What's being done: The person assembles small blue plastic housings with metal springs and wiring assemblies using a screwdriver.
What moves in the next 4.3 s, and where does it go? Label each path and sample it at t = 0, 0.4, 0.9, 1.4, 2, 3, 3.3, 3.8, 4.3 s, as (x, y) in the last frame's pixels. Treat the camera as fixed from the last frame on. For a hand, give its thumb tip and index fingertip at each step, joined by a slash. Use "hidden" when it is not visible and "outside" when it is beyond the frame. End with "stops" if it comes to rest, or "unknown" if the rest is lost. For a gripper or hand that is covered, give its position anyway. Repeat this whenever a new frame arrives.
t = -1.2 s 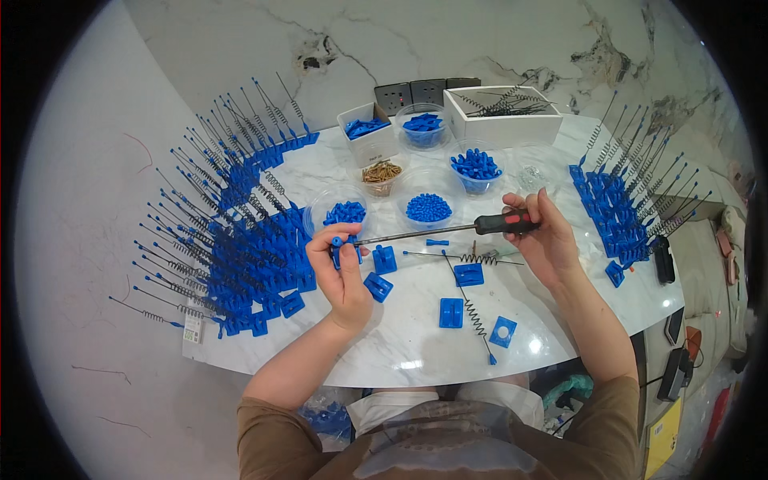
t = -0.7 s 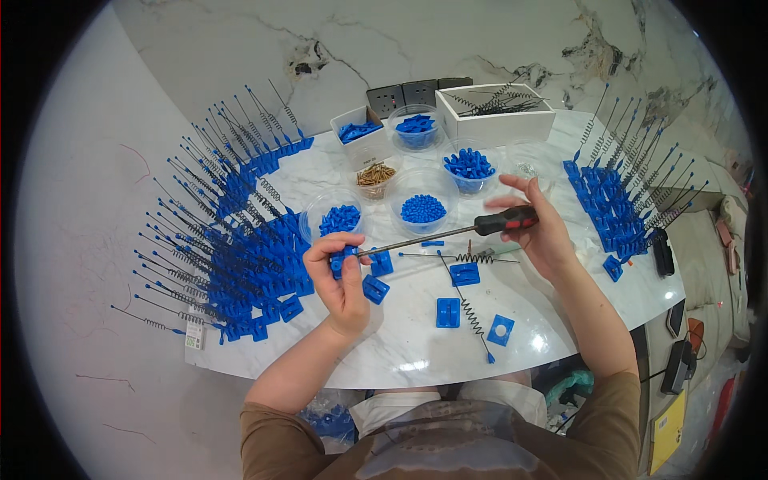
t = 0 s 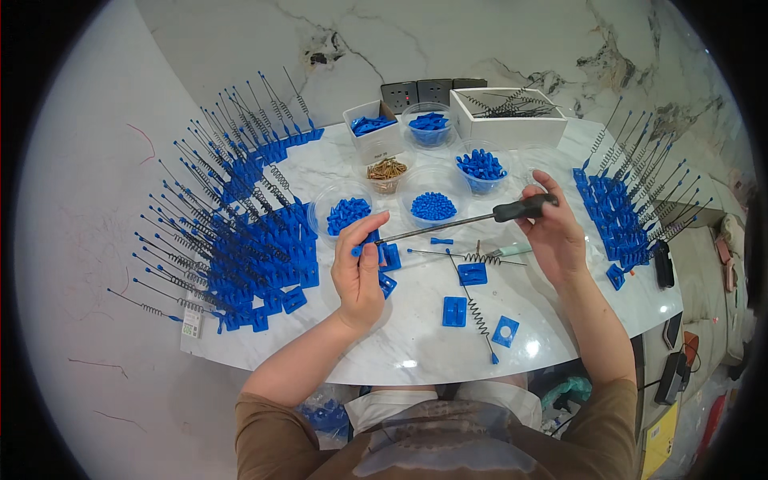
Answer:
black and red screwdriver: (497, 214) (509, 224) (500, 222) (501, 212) (499, 217) (491, 225) (488, 214) (484, 215) (477, 220)
blue plastic housing with stem: (370, 245) (379, 247) (370, 247) (375, 245) (366, 248) (364, 242) (362, 239) (351, 233) (388, 247)
left hand: (370, 245)/(377, 221) (376, 245)/(388, 221) (373, 245)/(383, 224) (383, 245)/(377, 219) (375, 242)/(375, 225) (363, 228)/(379, 226) (359, 224)/(373, 220) (342, 221)/(354, 213) (378, 240)/(392, 227)
right hand: (549, 197)/(534, 175) (572, 183)/(539, 169) (555, 181)/(521, 187) (555, 187)/(537, 171) (539, 192)/(525, 185) (525, 201)/(513, 198) (516, 219)/(516, 195) (518, 218)/(513, 178) (505, 223)/(499, 193)

